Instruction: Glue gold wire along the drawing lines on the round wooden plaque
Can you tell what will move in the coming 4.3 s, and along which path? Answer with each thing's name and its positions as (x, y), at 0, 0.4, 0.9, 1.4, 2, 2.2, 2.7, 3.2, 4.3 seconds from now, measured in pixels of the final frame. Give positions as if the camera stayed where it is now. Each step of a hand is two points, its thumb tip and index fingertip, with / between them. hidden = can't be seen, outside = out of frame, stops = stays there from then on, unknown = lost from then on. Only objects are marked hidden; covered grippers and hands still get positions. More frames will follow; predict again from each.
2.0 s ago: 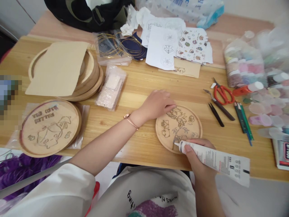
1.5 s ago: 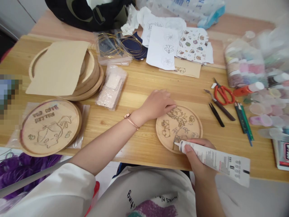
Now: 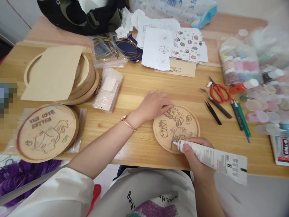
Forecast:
B-7000 glue tube: (212, 158) (212, 158) (213, 156) (213, 156) (214, 156) (223, 159) outside hidden (133, 111)
left hand: (172, 106)/(168, 108) (172, 106)/(169, 108) (172, 106)/(169, 108) (172, 106)/(169, 108) (172, 107)/(169, 108) (172, 106)/(169, 108) (186, 104)/(188, 101) unknown
right hand: (184, 142)/(185, 141) (184, 141)/(186, 140) (184, 138)/(187, 137) (184, 138)/(187, 136) (185, 138)/(188, 137) (195, 140)/(195, 138) outside/(249, 149) unknown

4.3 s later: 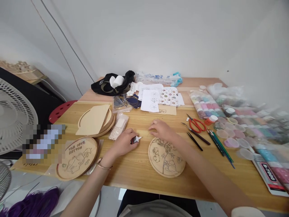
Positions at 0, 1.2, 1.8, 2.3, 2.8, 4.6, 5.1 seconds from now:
B-7000 glue tube: (134, 140) (127, 144) stops
round wooden plaque with line drawing: (167, 157) (168, 157) (167, 164) (165, 163) stops
short piece of gold wire: (149, 130) (179, 167) (173, 178) (159, 190) (161, 192) hidden hidden
left hand: (137, 142)/(140, 137) (148, 155)/(149, 155) (152, 148)/(155, 149) (156, 194)/(159, 192) (156, 194)/(159, 195) unknown
right hand: (151, 133)/(148, 132) (183, 170)/(179, 172) (178, 179)/(174, 182) (163, 190)/(159, 193) (166, 193)/(161, 195) unknown

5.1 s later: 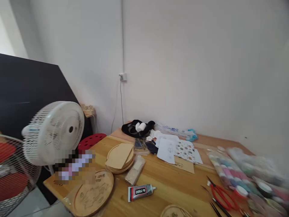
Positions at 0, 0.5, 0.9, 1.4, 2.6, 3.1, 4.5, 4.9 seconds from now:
B-7000 glue tube: (141, 192) (141, 192) (141, 192) (141, 192) (149, 165) (160, 166) (158, 167) (158, 167)
short piece of gold wire: hidden (182, 202) (180, 198) (179, 199) outside outside (171, 191) (168, 200)

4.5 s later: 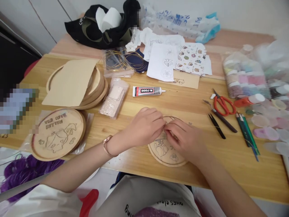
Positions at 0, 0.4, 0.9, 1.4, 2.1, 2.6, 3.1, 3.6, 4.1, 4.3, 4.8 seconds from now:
short piece of gold wire: (168, 118) (162, 126) (163, 126) (163, 126) (164, 126) (164, 127) (164, 128) (165, 129) (163, 138) stops
left hand: (163, 124)/(162, 126) (162, 129)/(157, 131) (161, 129)/(156, 132) (161, 128)/(155, 134) (160, 128)/(157, 132) (161, 129)/(156, 133) (160, 129)/(156, 134) (158, 128)/(157, 131) (153, 123)/(151, 125) (153, 122)/(151, 125) (153, 125)/(149, 129)
right hand: (166, 129)/(164, 132) (166, 129)/(162, 130) (166, 129)/(161, 131) (166, 128)/(163, 130) (168, 128)/(164, 131) (165, 129)/(163, 132) (168, 129)/(165, 133) (174, 132)/(172, 136) (170, 139)/(169, 143) stops

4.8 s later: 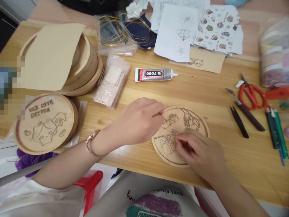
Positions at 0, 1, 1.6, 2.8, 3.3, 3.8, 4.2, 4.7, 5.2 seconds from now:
left hand: (161, 119)/(155, 124) (161, 120)/(155, 126) (161, 121)/(154, 127) (159, 129)/(158, 131) (158, 135)/(153, 137) (159, 138)/(153, 139) (159, 139)/(156, 139) stops

